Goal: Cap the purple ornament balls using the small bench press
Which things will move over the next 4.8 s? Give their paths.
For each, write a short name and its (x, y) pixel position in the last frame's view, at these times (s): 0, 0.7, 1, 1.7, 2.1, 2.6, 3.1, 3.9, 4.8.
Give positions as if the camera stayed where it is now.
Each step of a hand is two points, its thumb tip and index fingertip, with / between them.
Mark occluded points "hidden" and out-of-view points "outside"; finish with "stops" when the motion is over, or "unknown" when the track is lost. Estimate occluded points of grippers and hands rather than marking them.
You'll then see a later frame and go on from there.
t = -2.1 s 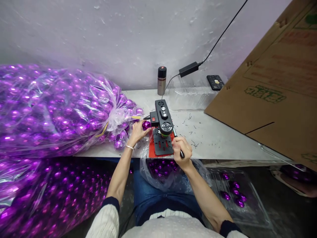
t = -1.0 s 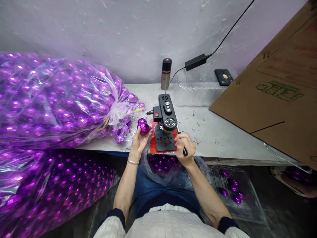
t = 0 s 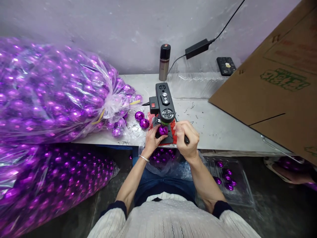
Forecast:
purple ornament ball: (163, 130) (163, 130) (163, 130) (163, 130) (159, 136) hidden hidden hidden hidden
purple ornament ball: (144, 124) (144, 124) (144, 124) (144, 124) (144, 124) (144, 124) (145, 123) (150, 136) (210, 178)
press lever with black grip: (186, 139) (180, 146) (180, 146) (182, 144) (184, 140) (183, 142) (182, 141) (183, 140) (164, 131)
left hand: (167, 135)/(161, 126) (169, 134)/(162, 126) (168, 134)/(163, 126) (168, 135)/(162, 126) (164, 143)/(156, 132) (163, 152)/(162, 146) (150, 125)/(142, 119) (146, 134)/(152, 134) (129, 127)/(130, 131)
right hand: (178, 127)/(173, 135) (175, 138)/(171, 141) (176, 139)/(171, 141) (177, 134)/(172, 140) (178, 129)/(173, 137) (177, 131)/(173, 138) (177, 131)/(172, 138) (173, 134)/(173, 134) (212, 170)/(208, 170)

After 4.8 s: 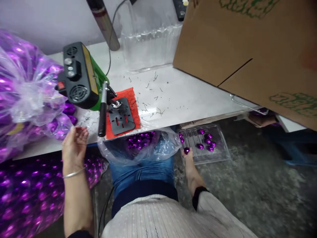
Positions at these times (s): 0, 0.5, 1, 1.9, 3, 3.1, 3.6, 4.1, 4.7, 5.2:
purple ornament ball: (187, 150) (186, 150) (177, 157) hidden hidden hidden hidden hidden hidden hidden
purple ornament ball: (69, 108) (69, 108) (91, 101) (93, 131) (108, 117) (112, 116) (117, 116) (115, 116) (116, 118) (121, 142)
press lever with black grip: (103, 120) (103, 120) (103, 120) (123, 117) (128, 124) (129, 125) (131, 123) (135, 133) (133, 132) (133, 127)
left hand: (74, 124)/(79, 129) (69, 113)/(71, 114) (103, 99)/(96, 95) (98, 127)/(105, 125) (122, 119)/(113, 114) (126, 119)/(116, 114) (130, 121)/(121, 112) (128, 121)/(121, 113) (128, 120)/(121, 113) (133, 143)/(123, 132)

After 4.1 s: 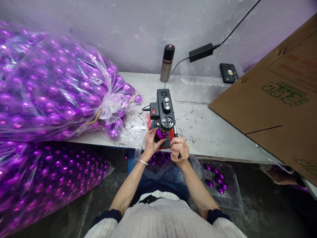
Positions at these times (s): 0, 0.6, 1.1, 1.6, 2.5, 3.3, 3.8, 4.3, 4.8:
purple ornament ball: (161, 133) (161, 134) (157, 154) hidden hidden hidden hidden hidden hidden
purple ornament ball: hidden hidden hidden hidden hidden (143, 124) (142, 127) (156, 132) (158, 132)
press lever with black grip: (178, 153) (173, 150) (180, 145) (179, 146) (178, 148) (180, 145) (182, 146) (185, 145) (182, 148)
left hand: (166, 139)/(159, 129) (166, 138)/(159, 129) (162, 159)/(155, 146) (140, 130)/(142, 125) (133, 107)/(128, 106) (146, 126)/(144, 120) (138, 126)/(141, 122) (158, 134)/(155, 127) (161, 135)/(157, 127)
right hand: (175, 147)/(170, 149) (173, 148)/(168, 150) (176, 140)/(172, 145) (176, 142)/(172, 148) (176, 143)/(171, 148) (176, 142)/(171, 148) (176, 142)/(171, 147) stops

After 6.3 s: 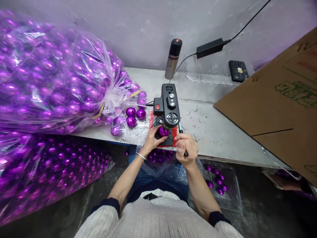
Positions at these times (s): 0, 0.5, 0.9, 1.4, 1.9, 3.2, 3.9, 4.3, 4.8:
purple ornament ball: (164, 132) (164, 132) (164, 131) (165, 154) hidden hidden hidden hidden hidden
purple ornament ball: (141, 114) (141, 114) (141, 114) (141, 114) (142, 112) (163, 130) (164, 131) (164, 131) (161, 140)
press lever with black grip: (185, 151) (181, 152) (177, 149) (187, 150) (185, 150) (187, 150) (181, 152) (180, 150) (190, 146)
left hand: (166, 137)/(162, 126) (167, 137)/(162, 126) (166, 136)/(162, 126) (167, 161)/(162, 141) (147, 113)/(141, 107) (168, 136)/(162, 124) (168, 137)/(162, 126) (168, 136)/(162, 125) (166, 146)/(160, 132)
right hand: (179, 142)/(174, 145) (177, 147)/(173, 148) (175, 148)/(171, 148) (181, 140)/(175, 145) (179, 141)/(174, 146) (181, 140)/(176, 145) (178, 147)/(172, 148) (177, 146)/(171, 147) (184, 135)/(177, 142)

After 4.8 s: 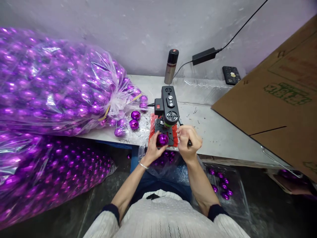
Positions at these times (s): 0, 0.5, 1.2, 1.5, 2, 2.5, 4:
purple ornament ball: (134, 124) (133, 122) (147, 126) (159, 130) (165, 132) (165, 131) hidden
press lever with black grip: (189, 141) (185, 146) stops
left hand: (167, 146)/(161, 132) (136, 122)/(131, 119) (142, 122)/(146, 123) (159, 130)/(155, 125) (167, 136)/(162, 127) (168, 138)/(163, 127) (143, 114)/(137, 108)
right hand: (183, 132)/(177, 138) (180, 136)/(175, 143) (180, 137)/(175, 142) (179, 137)/(175, 143) (179, 138)/(175, 142) (178, 143)/(174, 144) (179, 139)/(175, 144)

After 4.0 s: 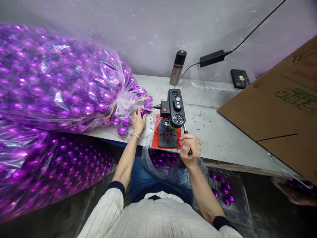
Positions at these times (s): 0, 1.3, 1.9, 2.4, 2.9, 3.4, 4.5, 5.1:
purple ornament ball: (141, 113) (170, 132) (170, 131) (169, 132) (169, 143) (162, 168) hidden hidden
purple ornament ball: (148, 105) (148, 105) (148, 105) (148, 105) (148, 105) (149, 107) (165, 130) (170, 133)
press lever with black grip: (189, 150) (190, 151) (187, 152) (182, 150) (194, 148) (190, 150) (195, 147) (193, 150)
left hand: (147, 114)/(141, 108) (173, 137)/(167, 127) (173, 139)/(167, 129) (172, 138)/(167, 129) (173, 154)/(166, 136) (153, 110)/(149, 106) (169, 133)/(163, 126) (172, 139)/(167, 127)
right hand: (185, 141)/(180, 146) (184, 142)/(179, 145) (183, 147)/(178, 147) (181, 148)/(176, 148) (188, 137)/(183, 143) (185, 141)/(180, 145) (188, 136)/(183, 142) (186, 140)/(181, 144)

